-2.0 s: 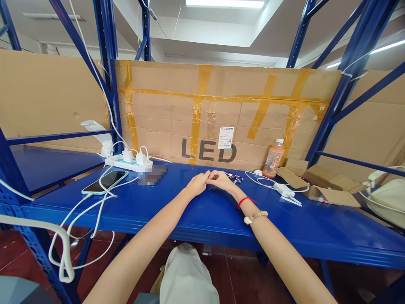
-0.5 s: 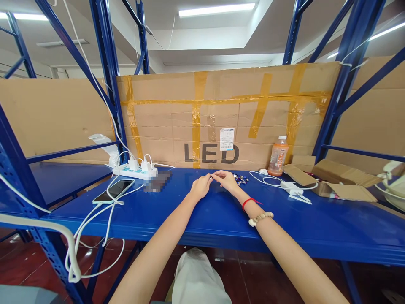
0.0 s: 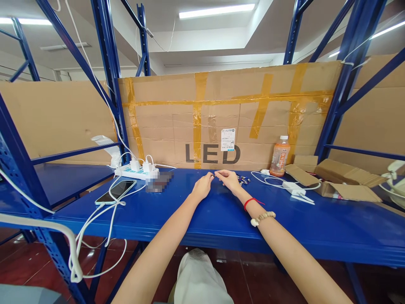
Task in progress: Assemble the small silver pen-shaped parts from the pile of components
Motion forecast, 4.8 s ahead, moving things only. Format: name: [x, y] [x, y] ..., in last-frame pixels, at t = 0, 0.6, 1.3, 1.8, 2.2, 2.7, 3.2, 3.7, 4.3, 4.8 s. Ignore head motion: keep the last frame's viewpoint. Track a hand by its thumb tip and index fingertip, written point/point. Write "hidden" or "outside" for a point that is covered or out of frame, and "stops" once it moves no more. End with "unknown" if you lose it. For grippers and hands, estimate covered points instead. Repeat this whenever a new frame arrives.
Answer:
right hand: [214, 172]/[214, 174] [216, 169]/[216, 173] [215, 174]/[214, 174] [216, 181]/[215, 180] [217, 183]/[217, 182] [217, 183]/[218, 183] [217, 181]/[219, 184] [214, 178]/[219, 182] [216, 176]/[214, 173] [218, 178]/[217, 177]

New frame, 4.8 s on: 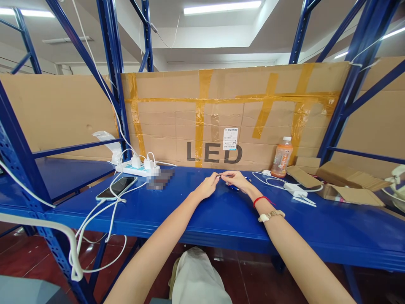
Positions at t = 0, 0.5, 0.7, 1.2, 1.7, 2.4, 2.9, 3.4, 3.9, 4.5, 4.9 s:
silver pen barrel: [219, 175] [217, 176] [218, 176] [218, 177] [217, 178] [215, 177] [212, 174] stops
left hand: [219, 177]/[221, 179] [217, 178]/[220, 179] [218, 178]/[220, 180] [218, 180]/[219, 181] [218, 180]/[218, 180] [217, 180]/[218, 180] [214, 176]/[215, 174] [211, 175]/[211, 173] [210, 177]/[212, 174] stops
right hand: [220, 177]/[219, 176] [218, 178]/[218, 176] [218, 179]/[218, 177] [219, 179]/[218, 178] [218, 179]/[218, 179] [217, 178]/[217, 180] [232, 170]/[229, 168] [225, 178]/[229, 173] [220, 179]/[231, 168] [218, 182]/[224, 171] [217, 182]/[222, 171]

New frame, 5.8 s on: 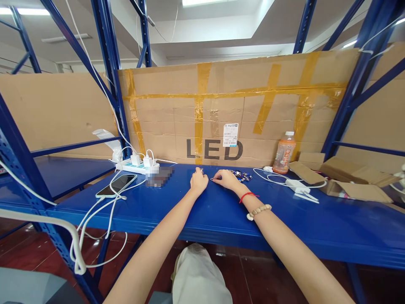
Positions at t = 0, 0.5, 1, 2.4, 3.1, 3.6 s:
silver pen barrel: [202, 171] [208, 171] [208, 172] [210, 166] [203, 178] hidden
left hand: [203, 175]/[203, 172] [206, 173]/[208, 172] [207, 170]/[209, 171] [210, 169]/[212, 170] [199, 176]/[200, 176] [192, 178]/[192, 171]
right hand: [214, 180]/[213, 181] [210, 178]/[208, 173] [211, 178]/[212, 183] [214, 168]/[209, 167] [214, 178]/[208, 176] [220, 179]/[219, 175]

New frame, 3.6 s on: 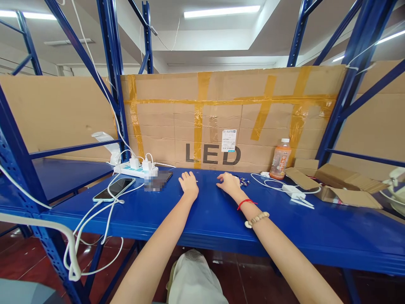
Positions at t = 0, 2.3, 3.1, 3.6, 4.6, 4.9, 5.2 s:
left hand: [190, 183]/[191, 175] [234, 165]/[230, 179] [205, 180]/[208, 180] [208, 183]/[210, 182] [212, 180]/[214, 180] [210, 176]/[207, 178] [211, 176]/[207, 178]
right hand: [219, 183]/[217, 179] [217, 175]/[217, 167] [228, 170]/[224, 168] [222, 179]/[229, 179] [217, 183]/[213, 179] [214, 183]/[213, 185] [215, 184]/[215, 184]

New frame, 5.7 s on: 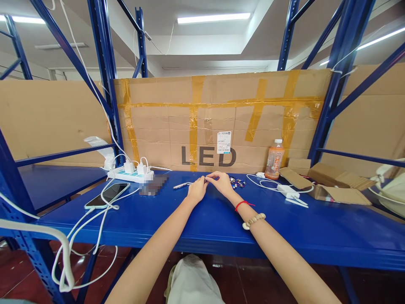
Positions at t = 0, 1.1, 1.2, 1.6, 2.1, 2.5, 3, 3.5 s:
right hand: [208, 176]/[206, 177] [213, 182]/[214, 181] [217, 183]/[217, 182] [219, 183]/[224, 178] [218, 184]/[223, 176] [220, 183]/[224, 176] [220, 184]/[225, 174] [215, 186]/[213, 176]

